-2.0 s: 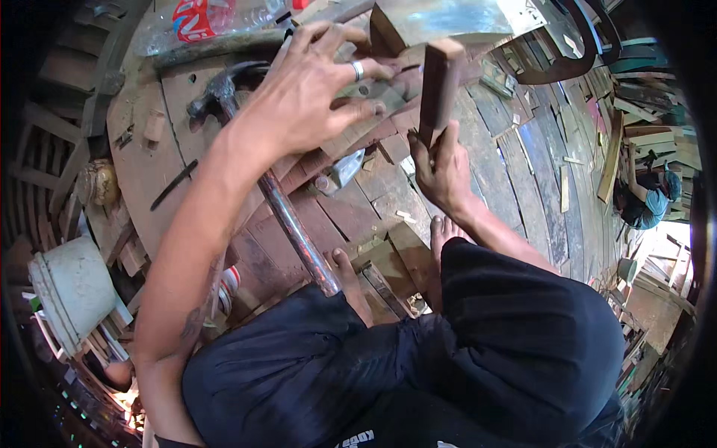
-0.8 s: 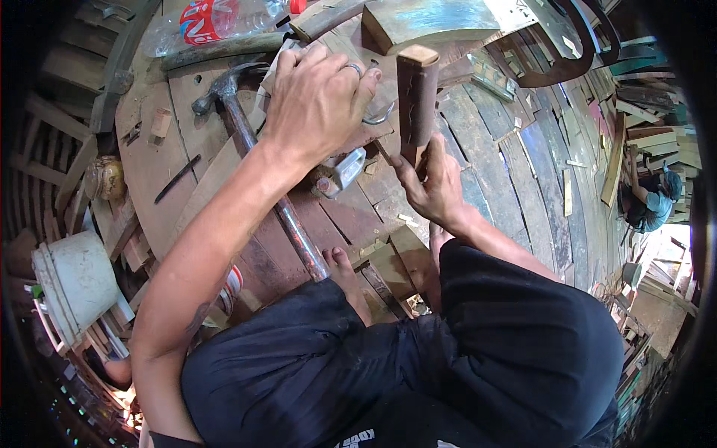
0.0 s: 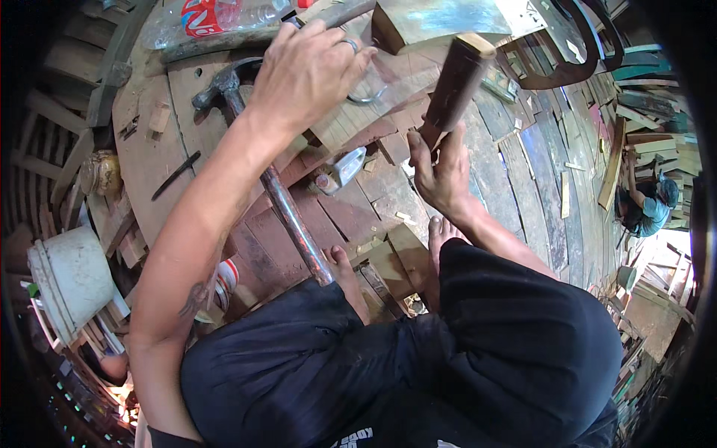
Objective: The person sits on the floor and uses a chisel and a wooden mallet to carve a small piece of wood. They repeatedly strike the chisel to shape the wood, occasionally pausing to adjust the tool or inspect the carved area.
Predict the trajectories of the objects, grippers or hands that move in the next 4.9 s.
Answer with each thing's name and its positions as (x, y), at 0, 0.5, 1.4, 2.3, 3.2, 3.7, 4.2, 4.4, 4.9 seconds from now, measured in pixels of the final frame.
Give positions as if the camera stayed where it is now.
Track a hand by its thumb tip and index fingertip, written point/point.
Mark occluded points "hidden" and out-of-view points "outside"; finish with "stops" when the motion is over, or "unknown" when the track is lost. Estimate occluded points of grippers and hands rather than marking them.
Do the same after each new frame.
sandpaper-wrapped wooden stick: (453, 95) (433, 98) (420, 97) (417, 104) (415, 112) (419, 88) (419, 112) (420, 120) (418, 93)
thin dark ring-shaped frame: (367, 90) (387, 103) (382, 98) (382, 102) (383, 103) (381, 97) (383, 103) (385, 104) (383, 99)
left hand: (367, 54)/(346, 54) (395, 66)/(364, 76) (401, 63)/(361, 69) (394, 69)/(362, 79) (387, 67)/(357, 73) (390, 61)/(355, 73) (393, 59)/(358, 71) (390, 64)/(358, 73) (390, 65)/(358, 74)
right hand: (409, 134)/(429, 126) (392, 148)/(420, 138) (391, 143)/(418, 135) (390, 151)/(420, 133) (391, 157)/(417, 139) (392, 145)/(419, 131) (395, 151)/(420, 136) (396, 153)/(421, 139) (392, 150)/(420, 131)

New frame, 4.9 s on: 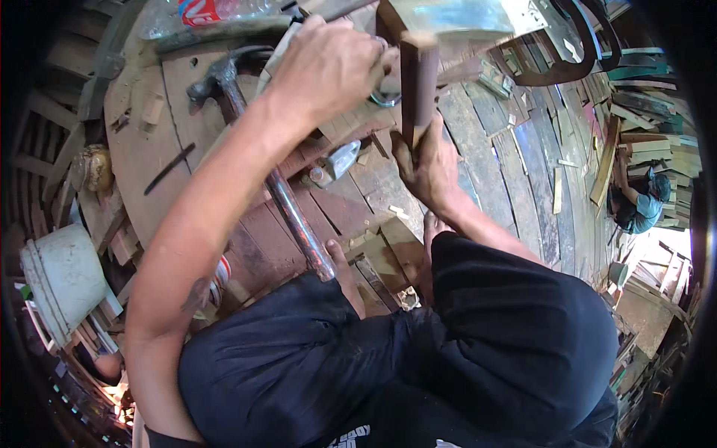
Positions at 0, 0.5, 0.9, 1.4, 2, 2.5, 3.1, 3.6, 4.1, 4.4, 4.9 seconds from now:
sandpaper-wrapped wooden stick: (418, 90) (415, 88) (411, 91) (417, 85) (429, 118) (410, 97) (424, 105) (420, 86) (413, 86) (414, 80) (417, 93)
right hand: (391, 145)/(419, 127) (392, 140)/(419, 127) (390, 149)/(413, 129) (394, 143)/(421, 130) (403, 157)/(427, 140) (387, 150)/(413, 133) (396, 142)/(422, 131) (392, 145)/(421, 126) (389, 146)/(422, 118) (390, 140)/(419, 122) (390, 147)/(420, 122)

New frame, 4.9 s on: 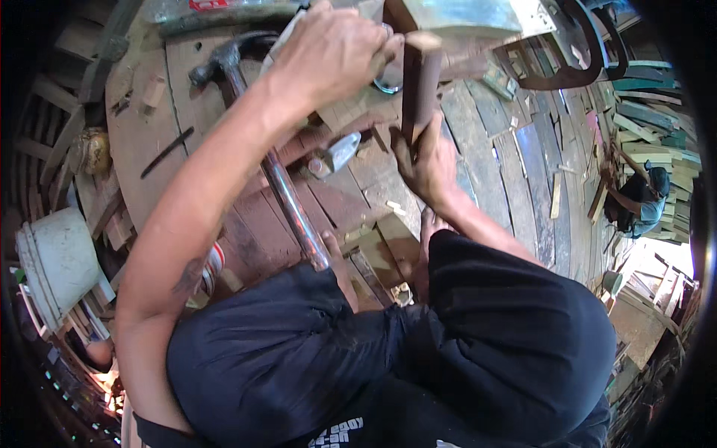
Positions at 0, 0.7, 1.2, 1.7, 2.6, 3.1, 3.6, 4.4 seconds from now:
sandpaper-wrapped wooden stick: (420, 87) (419, 106) (409, 83) (411, 103) (419, 100) (423, 110) (419, 88) (422, 98)
left hand: (400, 45)/(369, 52) (397, 46)/(365, 51) (390, 42)/(357, 48) (396, 46)/(354, 53) (400, 49)/(362, 56) (401, 51)/(367, 57) (398, 49)/(358, 57) (395, 43)/(361, 54)
right hand: (390, 140)/(421, 116) (391, 145)/(422, 122) (385, 141)/(416, 121) (391, 158)/(423, 130) (391, 138)/(419, 126) (395, 138)/(424, 128) (394, 140)/(423, 122) (399, 155)/(426, 135)

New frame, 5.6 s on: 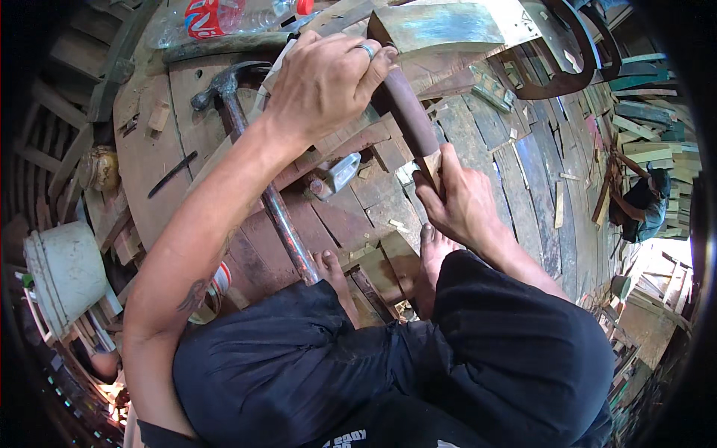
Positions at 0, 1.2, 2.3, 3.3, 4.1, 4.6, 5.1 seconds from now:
sandpaper-wrapped wooden stick: (412, 121) (414, 119) (394, 94) (398, 107) (398, 106) (419, 132) (437, 129)
thin dark ring-shaped frame: hidden (382, 75) (377, 71) (375, 72) (369, 71) (379, 70) (391, 92)
left hand: (390, 58)/(372, 55) (372, 105)/(414, 38) (373, 106)/(403, 32) (365, 93)/(393, 35) (353, 98)/(391, 37) (354, 91)/(394, 32) (335, 90)/(371, 51)
right hand: (422, 181)/(441, 160) (430, 177)/(450, 154) (408, 148)/(432, 128) (415, 156)/(439, 141) (410, 152)/(433, 135) (427, 175)/(450, 156) (440, 177)/(460, 170)

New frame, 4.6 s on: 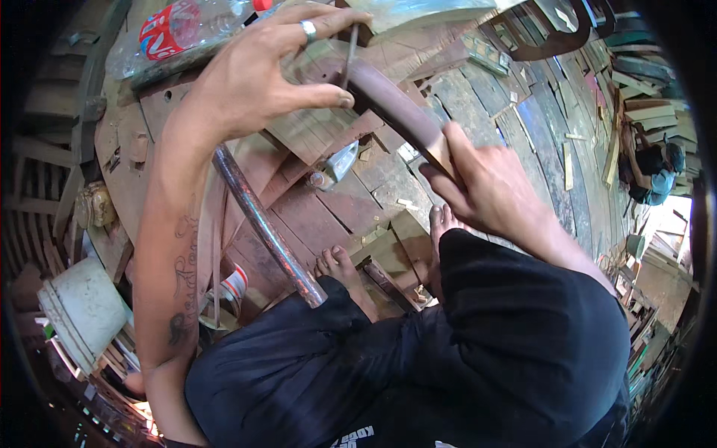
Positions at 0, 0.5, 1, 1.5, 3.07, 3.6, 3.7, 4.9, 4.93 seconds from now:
sandpaper-wrapped wooden stick: (408, 118) (427, 111) (410, 111) (459, 98) (383, 77) (386, 78) (363, 65) (341, 34) (339, 33)
thin dark ring-shaped frame: (348, 58) (368, 80) (351, 77) (327, 48) (327, 66) hidden hidden (290, 32) (288, 31)
curved blue-stained wooden block: (428, 9) (428, 9) (428, 9) (428, 9) hidden (449, 42) (447, 40) hidden hidden
left hand: (325, 87)/(358, 12) (304, 90)/(335, 38) (325, 62)/(353, 34) (309, 71)/(311, 44) (331, 89)/(339, 32) (323, 66)/(336, 33) (308, 54)/(325, 21) (301, 53)/outside (298, 52)/outside
right hand: (423, 165)/(446, 139) (437, 165)/(460, 153) (421, 169)/(446, 157) (453, 157)/(460, 148) (438, 144)/(413, 96) (432, 139)/(407, 85) (422, 121)/(392, 68) (387, 64)/(354, 24) (388, 64)/(354, 23)

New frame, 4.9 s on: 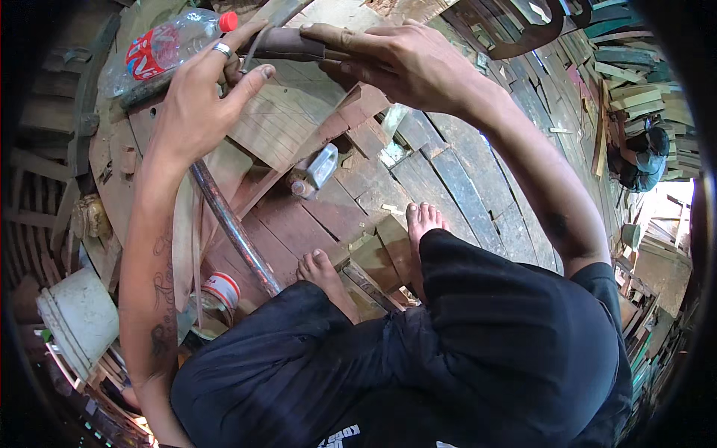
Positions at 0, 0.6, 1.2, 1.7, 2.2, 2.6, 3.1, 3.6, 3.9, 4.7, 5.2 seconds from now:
sandpaper-wrapped wooden stick: (298, 46) (369, 57) (402, 7) (431, 17) (466, 41) (499, 85) (408, 55) (344, 36) (418, 34) (318, 82) (316, 70)
thin dark ring-shaped frame: (254, 47) (280, 46) (273, 65) (300, 96) (315, 124) (316, 118) (282, 89) (273, 49) (295, 65) (282, 60) (303, 54)
wide pale plank with a knot: (317, 78) (317, 78) (338, 62) (374, 61) (403, 69) (426, 102) (347, 90) (289, 75) (294, 57) stops
left hand: (263, 65)/(263, 18) (260, 58)/(262, 33) (251, 71)/(242, 69) (280, 86)/(272, 83) (307, 120)/(306, 117) (297, 111)/(298, 112) (267, 82)/(272, 91) (247, 50)/(251, 43) (279, 71)/(279, 73) (273, 74)/(262, 80) (302, 71)/(277, 80)
right hand: (344, 69)/(310, 35) (417, 95)/(394, 45) (411, 52)/(421, 32) (442, 49)/(430, 43) (452, 86)/(466, 60) (469, 135)/(468, 119) (390, 113)/(402, 88) (348, 86)/(364, 66) (430, 93)/(441, 56) (377, 124)/(336, 81) (372, 117)/(333, 70)

